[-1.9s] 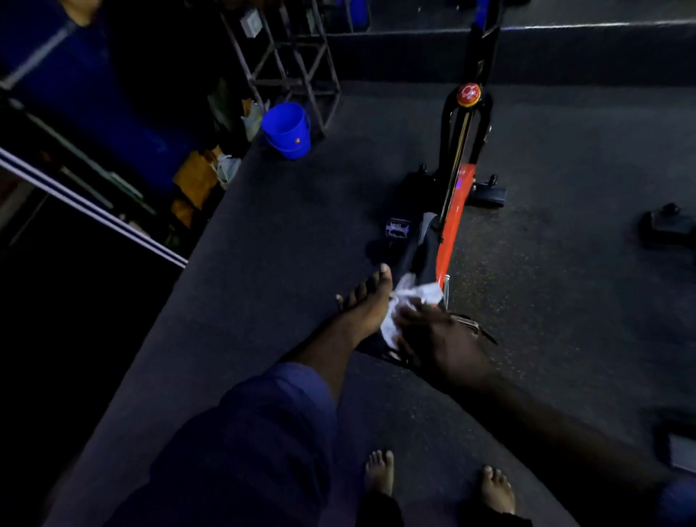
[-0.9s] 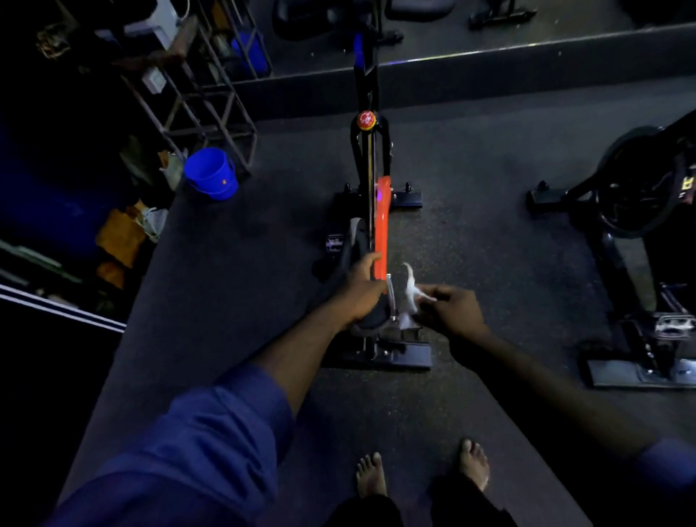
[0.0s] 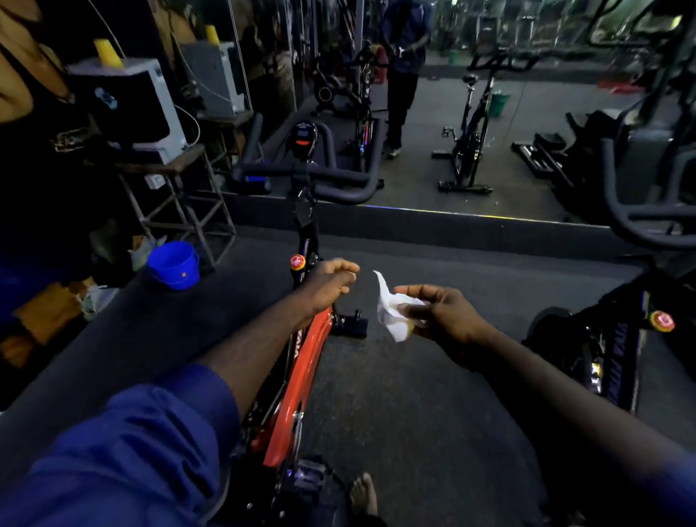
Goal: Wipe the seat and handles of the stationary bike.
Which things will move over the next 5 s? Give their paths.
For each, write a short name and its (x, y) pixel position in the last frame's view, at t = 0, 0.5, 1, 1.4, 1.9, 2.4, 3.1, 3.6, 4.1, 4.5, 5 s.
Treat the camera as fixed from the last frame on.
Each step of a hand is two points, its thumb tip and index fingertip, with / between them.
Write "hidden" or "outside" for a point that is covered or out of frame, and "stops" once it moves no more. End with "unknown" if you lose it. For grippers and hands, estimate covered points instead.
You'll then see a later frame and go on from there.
white cleaning wipe: (395, 311) (385, 210) (335, 182) (311, 191) (316, 191) (321, 191) (345, 198) (362, 181) (361, 176) (379, 185) (358, 207)
left hand: (348, 279)/(354, 275) (346, 209)/(349, 205) (315, 193)/(308, 190) (292, 193)/(289, 195) (306, 176)/(297, 191) (317, 184)/(294, 186) (339, 182)/(331, 195) (336, 184)/(332, 193) (335, 186)/(332, 194) (337, 184)/(331, 197) (339, 182)/(331, 196)
right hand: (402, 311)/(397, 297) (387, 211)/(384, 205) (348, 189)/(332, 188) (310, 184)/(315, 193) (313, 201)/(311, 202) (333, 197)/(324, 182) (358, 196)/(351, 185) (371, 186)/(361, 177) (370, 186)/(361, 178) (377, 191)/(376, 186) (356, 203)/(355, 193)

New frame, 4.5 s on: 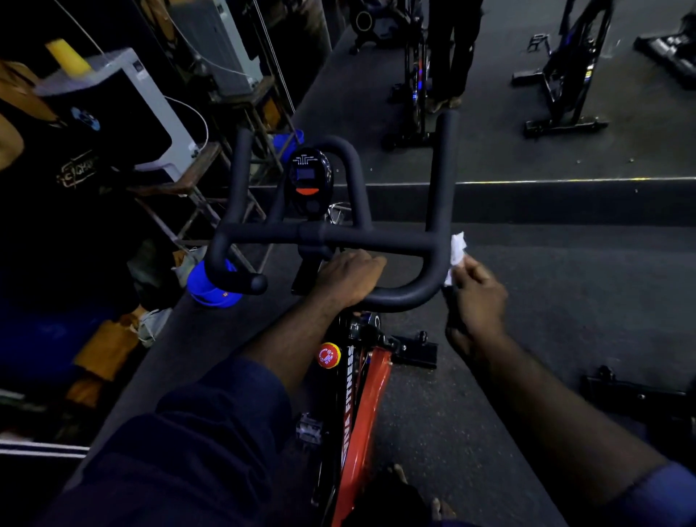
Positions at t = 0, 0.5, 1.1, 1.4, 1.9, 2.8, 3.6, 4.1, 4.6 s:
white cleaning wipe: (456, 254) (418, 308) (338, 325) (448, 292) (360, 248) (356, 225) (398, 208) (427, 196) (372, 204)
left hand: (377, 258)/(367, 280) (380, 260)/(368, 279) (380, 251)/(383, 273) (404, 274)/(378, 303) (390, 286)/(375, 310) (357, 257)/(333, 238) (388, 267)/(345, 213) (391, 265)/(374, 213) (378, 250)/(349, 229)
right hand: (452, 268)/(450, 257) (414, 304)/(411, 275) (330, 321)/(325, 315) (442, 276)/(434, 267) (376, 238)/(359, 238) (376, 233)/(366, 237) (408, 224)/(398, 218) (435, 214)/(433, 214) (376, 189)/(368, 183)

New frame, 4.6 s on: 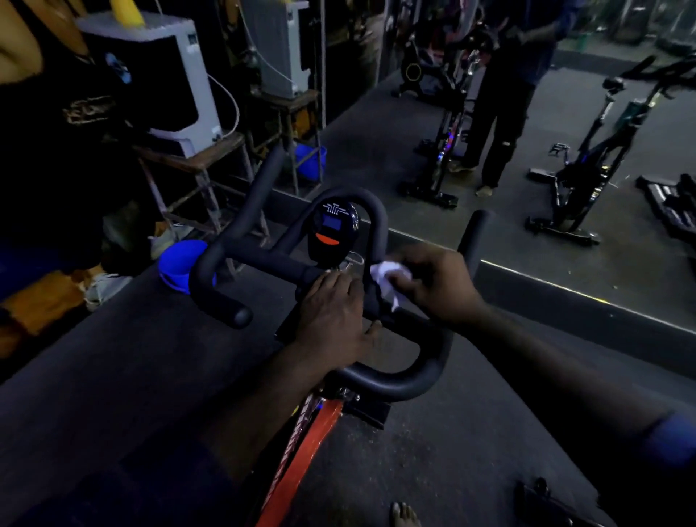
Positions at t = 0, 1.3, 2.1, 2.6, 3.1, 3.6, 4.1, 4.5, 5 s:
white cleaning wipe: (388, 278) (375, 228) (368, 198) (371, 198) (372, 195) (358, 191) (377, 204) (394, 256) (455, 285)
left hand: (378, 324)/(354, 290) (384, 304)/(356, 266) (384, 304)/(357, 264) (383, 302)/(357, 267) (384, 302)/(355, 265) (386, 299)/(356, 270) (383, 302)/(359, 276) (374, 303)/(363, 271) (391, 304)/(388, 305)
right hand: (397, 265)/(391, 256) (379, 242)/(368, 234) (393, 221)/(367, 207) (390, 224)/(364, 216) (385, 217)/(368, 221) (381, 213)/(361, 213) (385, 213)/(375, 208) (402, 260)/(393, 256) (458, 304)/(442, 299)

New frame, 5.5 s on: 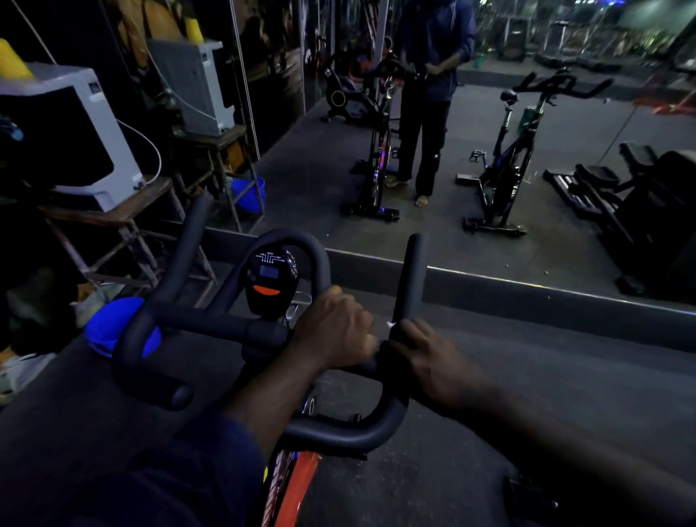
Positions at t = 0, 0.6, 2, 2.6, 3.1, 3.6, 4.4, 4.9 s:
white cleaning wipe: (391, 326) (388, 266) (431, 234) (428, 282) (417, 287) (418, 297) (428, 317) (419, 351)
left hand: (367, 339)/(346, 333) (367, 323)/(355, 329) stops
right hand: (384, 361)/(389, 360) (404, 271)/(393, 259) (425, 267)/(415, 255) (418, 302)/(417, 292) (429, 307)/(421, 291) (419, 318)/(415, 307) (418, 318)/(420, 314) (412, 365)/(408, 358)

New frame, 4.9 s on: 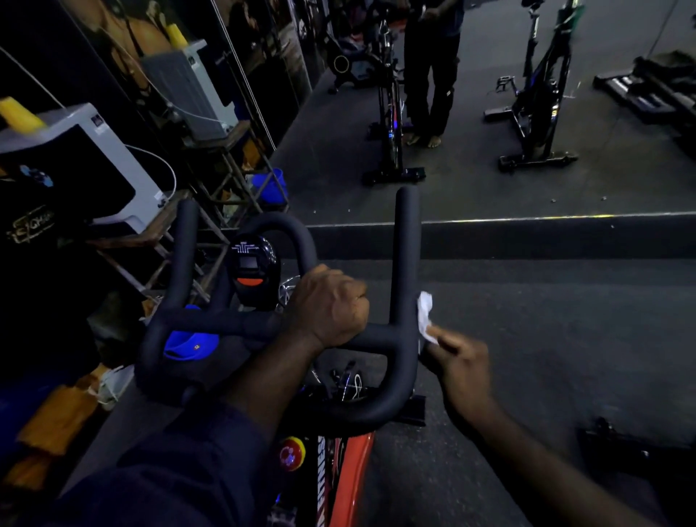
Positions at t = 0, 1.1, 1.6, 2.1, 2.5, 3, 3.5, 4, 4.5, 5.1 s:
white cleaning wipe: (425, 316) hidden (384, 192) (426, 285) (427, 233) (436, 290) (373, 515) hidden hidden hidden
left hand: (359, 299)/(348, 310) (352, 296)/(347, 305) (353, 298)/(344, 309) (356, 294)/(346, 307) (355, 290)/(346, 302) (384, 330)/(384, 327) (315, 499)/(320, 469) unknown
right hand: (420, 333)/(413, 325) (387, 307)/(397, 311) (409, 201)/(397, 185) (413, 308)/(402, 274) (416, 236)/(414, 215) (433, 302)/(429, 284) (381, 508)/(372, 501) unknown

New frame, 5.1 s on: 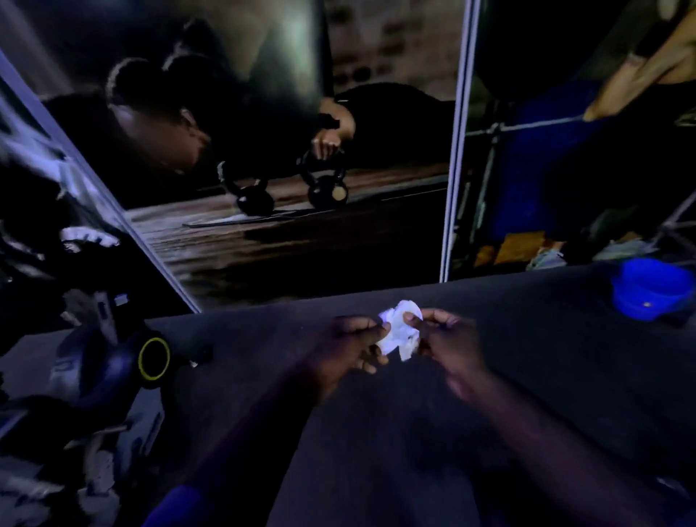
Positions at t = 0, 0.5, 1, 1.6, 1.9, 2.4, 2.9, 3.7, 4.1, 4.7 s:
white cleaning wipe: (399, 328) (486, 247) outside outside outside outside outside outside outside outside
left hand: (387, 326)/(389, 343) (481, 255)/(475, 257) (673, 210)/(663, 208) outside outside outside outside outside outside outside
right hand: (408, 318)/(404, 320) (485, 239)/(485, 237) outside outside outside outside outside outside outside outside

